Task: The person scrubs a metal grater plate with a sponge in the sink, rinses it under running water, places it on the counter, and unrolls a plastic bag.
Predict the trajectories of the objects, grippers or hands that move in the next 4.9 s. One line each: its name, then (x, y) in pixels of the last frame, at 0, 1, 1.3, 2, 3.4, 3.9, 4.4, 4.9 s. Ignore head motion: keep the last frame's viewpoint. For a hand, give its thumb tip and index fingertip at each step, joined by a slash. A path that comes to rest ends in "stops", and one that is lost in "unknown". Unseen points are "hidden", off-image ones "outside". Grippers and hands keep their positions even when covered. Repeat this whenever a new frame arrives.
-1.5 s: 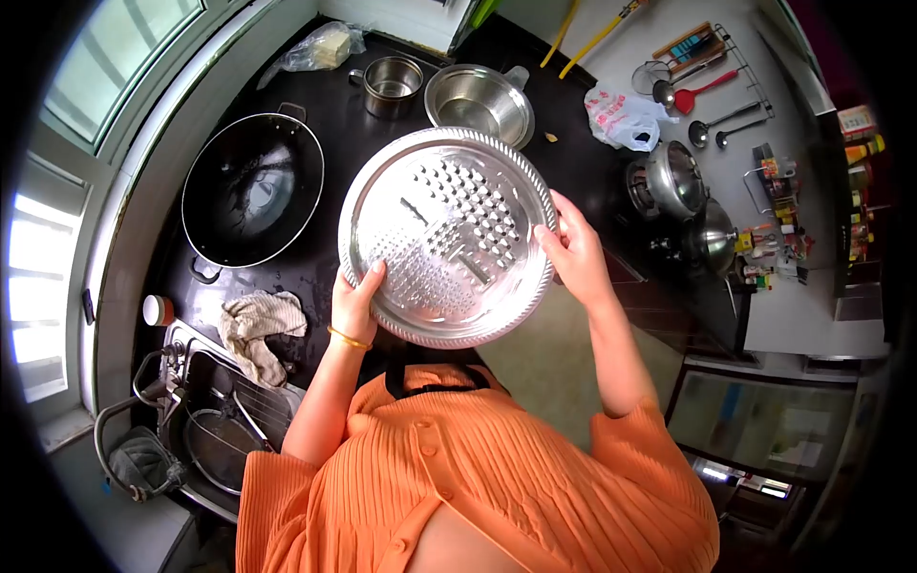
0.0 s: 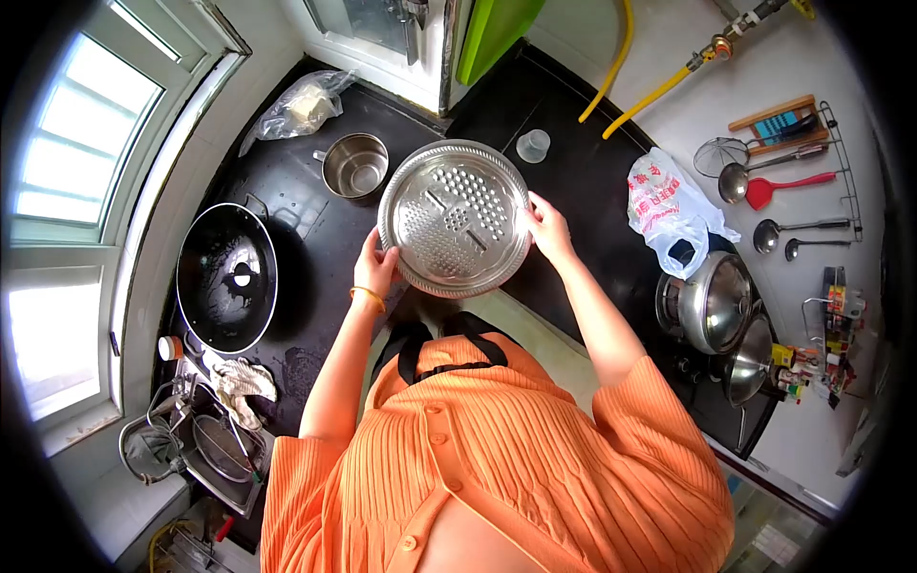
round metal grater plate: (454, 218) (456, 210) (456, 210) (456, 210) (456, 210) (459, 209) (466, 211) (545, 135)
small piece of ginger: (555, 231) (555, 231) (565, 232) (496, 222) (492, 235) (489, 241) (496, 243) (559, 168)
small clear plastic cup: (533, 146) (533, 146) (533, 146) (533, 146) (466, 198) (465, 202) (473, 205) (553, 127)
left hand: (395, 250)/(376, 228) (394, 239)/(379, 226) (365, 285)/(364, 278) (353, 308)/(355, 300) (340, 331)/(342, 324) (340, 335)/(342, 329) (343, 338)/(345, 331) (350, 341)/(351, 334)
right hand: (520, 213)/(525, 195) (552, 200)/(557, 191) (567, 239)/(578, 220) (499, 226)/(503, 212) (485, 208)/(498, 164) (510, 237)/(508, 233) (514, 244)/(508, 244) (570, 178)/(562, 176)

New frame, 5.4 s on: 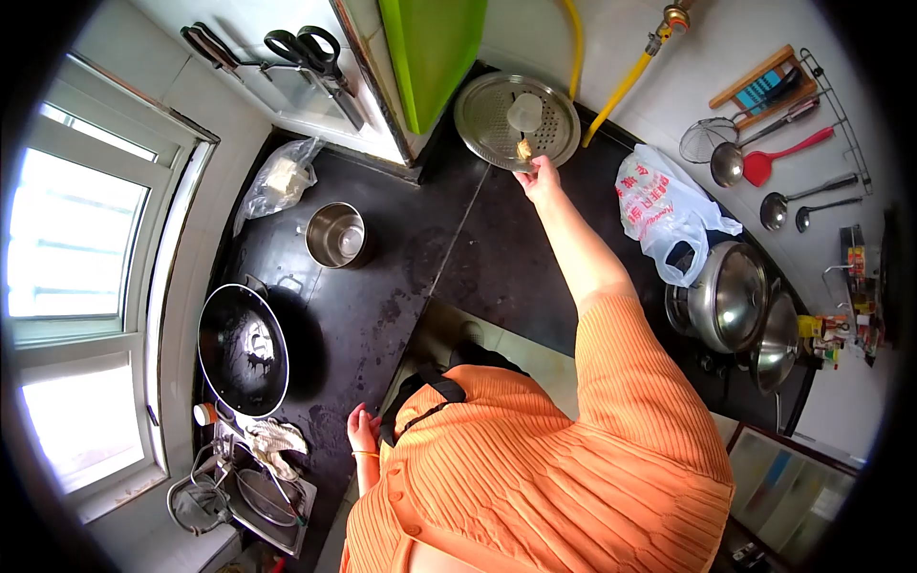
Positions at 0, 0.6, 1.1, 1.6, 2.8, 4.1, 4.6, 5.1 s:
small piece of ginger: (524, 149) (507, 134) stops
white plastic bag with red print holding vegetables: (666, 209) (666, 209) (666, 205) (659, 191) (616, 255) (595, 315) (608, 313) (587, 317)
left hand: (360, 410)/(360, 403) (360, 404)/(361, 397) (366, 385)/(369, 379) (369, 390)/(371, 383) (424, 344)/(421, 323) (527, 379)/(513, 337) (533, 404)/(535, 355) (518, 386)/(511, 338)
right hand: (532, 157)/(530, 158) (522, 146)/(518, 153) (660, 224)/(686, 232) (689, 176)/(684, 176) (582, 313)/(582, 280) (648, 330)/(662, 322) (567, 314)/(568, 312) (621, 280)/(624, 239)

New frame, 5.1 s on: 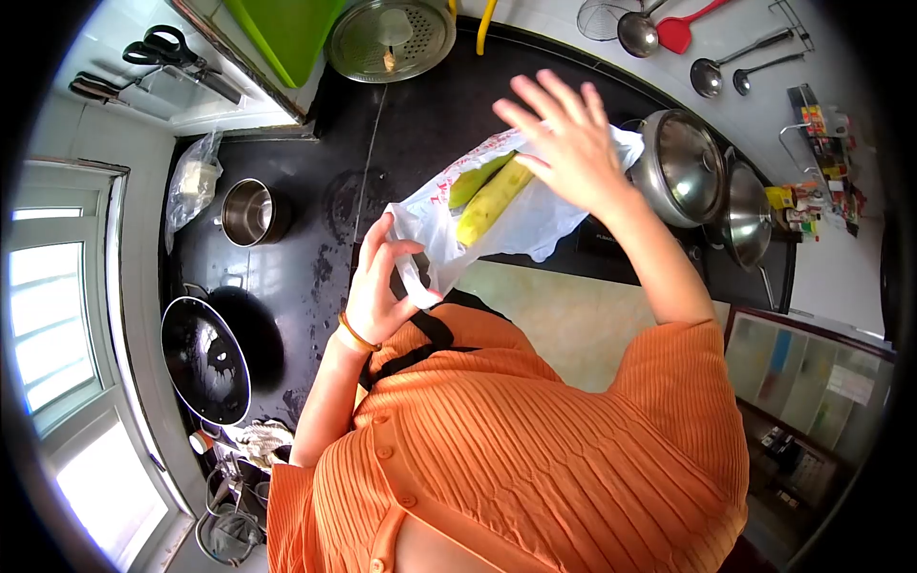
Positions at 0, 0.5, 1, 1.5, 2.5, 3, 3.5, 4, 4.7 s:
white plastic bag with red print holding vegetables: (496, 201) (486, 190) (481, 188) (467, 189) outside outside outside (367, 18) (355, 29)
left hand: (442, 300)/(415, 247) (485, 261)/(471, 183) (486, 207)/(484, 181) (467, 264)/(477, 218) (355, 401)/(344, 393) (358, 402)/(347, 394) (361, 397)/(351, 388) (367, 407)/(358, 400) (343, 393)/(335, 387)
right hand: (525, 152)/(509, 103) (495, 223)/(493, 202) (507, 265)/(536, 190) (518, 132)/(503, 119) outside outside outside outside (374, 54)/(354, 51)

